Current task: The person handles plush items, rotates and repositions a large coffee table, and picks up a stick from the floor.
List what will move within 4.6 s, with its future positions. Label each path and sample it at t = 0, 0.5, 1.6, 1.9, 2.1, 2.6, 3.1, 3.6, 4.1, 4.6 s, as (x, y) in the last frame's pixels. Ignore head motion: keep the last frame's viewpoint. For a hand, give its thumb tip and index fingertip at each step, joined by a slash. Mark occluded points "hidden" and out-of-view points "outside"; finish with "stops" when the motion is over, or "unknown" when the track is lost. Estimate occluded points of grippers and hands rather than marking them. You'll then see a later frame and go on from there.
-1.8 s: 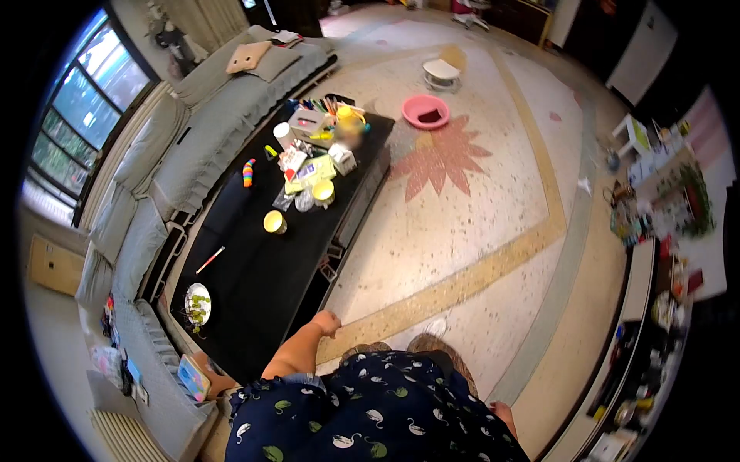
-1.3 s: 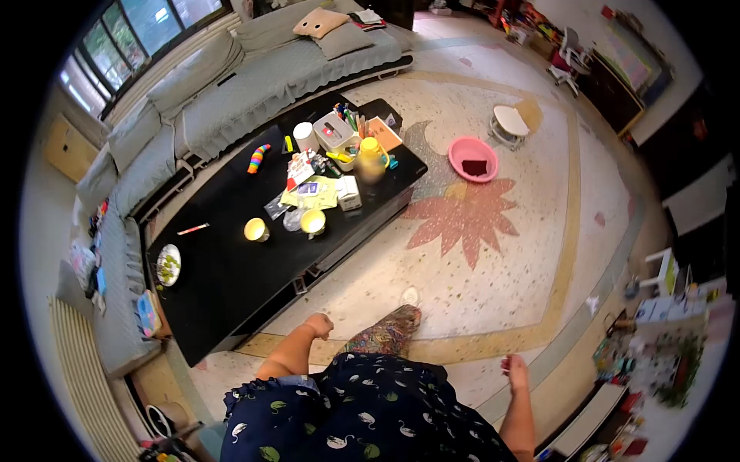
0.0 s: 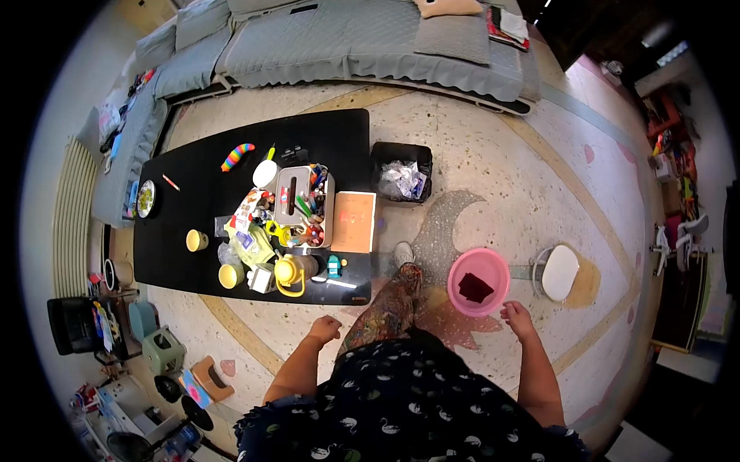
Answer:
trash bin with black liner: (401, 174) (401, 174) (401, 174) (401, 174) (401, 174) (401, 174) (417, 149) (478, 176) (472, 174) (472, 174)
left hand: (339, 324)/(340, 327) (347, 279)/(350, 282) (353, 268)/(355, 272) (380, 258)/(382, 263) (398, 244)/(399, 249) (441, 252)/(432, 248) (437, 247)/(429, 244) (436, 246)/(428, 244) (433, 255)/(425, 253) (427, 267)/(420, 266)
right hand: (509, 305)/(505, 306) (507, 226)/(504, 230) (495, 194)/(494, 199) (479, 174)/(479, 178) (477, 173)/(479, 177) (462, 158)/(464, 161) (454, 152)/(457, 155) (510, 183)/(511, 187) (466, 176)/(464, 177) (381, 226)/(375, 221)

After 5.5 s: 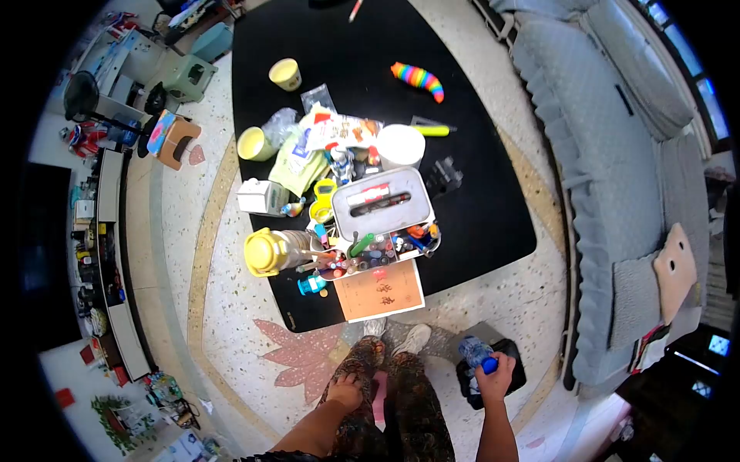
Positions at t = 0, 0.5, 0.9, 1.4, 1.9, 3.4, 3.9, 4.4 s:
blue plastic bottle: (478, 355) (535, 287) (452, 99) (374, 82) (386, 93) stops
large black coffee table: (358, 127) (358, 127) (358, 127) (358, 127) (358, 127) (358, 127) (341, 92) (349, 95)
left hand: (363, 394)/(360, 383) (345, 386)/(345, 382) (323, 373)/(325, 371) (350, 376)/(353, 376) (367, 336)/(372, 335) (322, 286)/(329, 268) (312, 283)/(322, 263) (312, 289)/(319, 277)
right hand: (484, 367)/(495, 357) (560, 311)/(574, 288) (466, 78)/(473, 56) (368, 62)/(371, 44) (458, 90)/(459, 94) (454, 266)/(460, 251) (445, 271)/(450, 254) (468, 279)/(454, 269)

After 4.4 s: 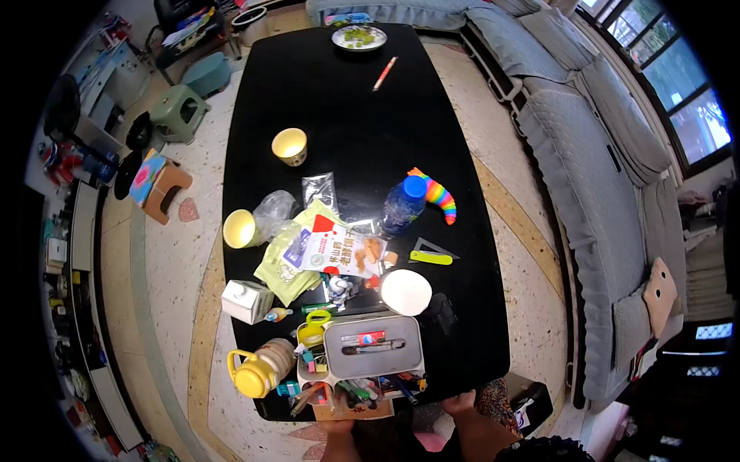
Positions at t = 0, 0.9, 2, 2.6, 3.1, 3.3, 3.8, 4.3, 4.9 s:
large black coffee table: (347, 173) (332, 184) stops
thin red stick: hidden (418, 143) (418, 143) (418, 143) (418, 143) (418, 143) (418, 143) (416, 143) (467, 144)
left hand: (317, 397)/(323, 385) (392, 456)/(406, 447) (505, 400)/(503, 400) (599, 252)/(592, 257) (531, 181)/(522, 185) (490, 134)/(473, 133) (462, 123)/(445, 97) (461, 126)/(436, 103) (463, 122)/(438, 101)
right hand: (470, 379)/(456, 369) (537, 363)/(531, 366) (595, 330)/(592, 333) (617, 276)/(616, 279) (596, 189)/(595, 196) (565, 171)/(565, 178) (471, 140)/(471, 142) (428, 153)/(432, 153) (481, 155)/(484, 159)

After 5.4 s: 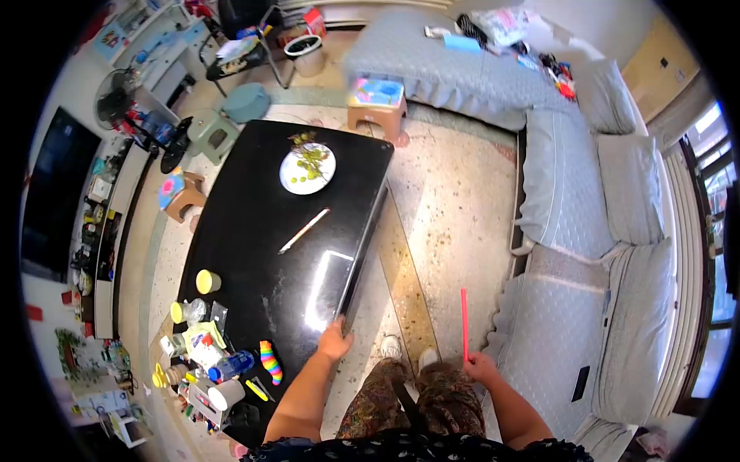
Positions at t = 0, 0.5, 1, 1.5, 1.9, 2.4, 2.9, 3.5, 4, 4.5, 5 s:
thin red stick: (465, 326) (383, 400) outside outside outside hidden hidden hidden hidden hidden hidden
left hand: (351, 335)/(342, 317) (361, 450)/(361, 444) outside outside outside outside outside/(366, 460) (536, 316)/(526, 307) (450, 250)/(452, 233) (423, 169)/(421, 170) (381, 171)/(386, 178)
right hand: (465, 363)/(467, 363) (415, 424)/(412, 422) outside outside outside outside (498, 423)/(503, 419) (524, 346)/(511, 325) (556, 251)/(558, 259) (547, 144)/(550, 150) (427, 72)/(426, 73)

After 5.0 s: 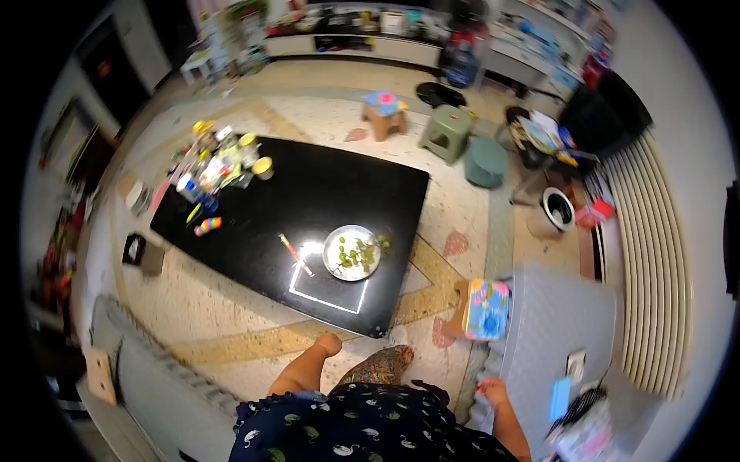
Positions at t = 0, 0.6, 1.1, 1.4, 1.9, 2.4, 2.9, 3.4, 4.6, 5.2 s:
large black coffee table: (272, 217) (272, 217) (272, 217) (272, 217) (272, 217) (272, 217) (263, 199) (269, 204) (273, 216) (273, 216)
left hand: (339, 342)/(336, 345) (349, 346)/(353, 350) (381, 322)/(387, 322) (383, 325)/(394, 320) (382, 315)/(376, 306) (376, 295)/(370, 283) (386, 280)/(377, 268) (403, 266)/(393, 259) (440, 323)/(438, 319) (441, 406)/(442, 403)
right hand: (482, 385)/(480, 384) (468, 265)/(468, 268) (443, 205)/(440, 211) (430, 220)/(429, 224) (420, 216)/(412, 224) (409, 207)/(398, 216) (400, 183)/(393, 191) (411, 176)/(403, 183) (412, 197)/(420, 200) (383, 282)/(388, 280)

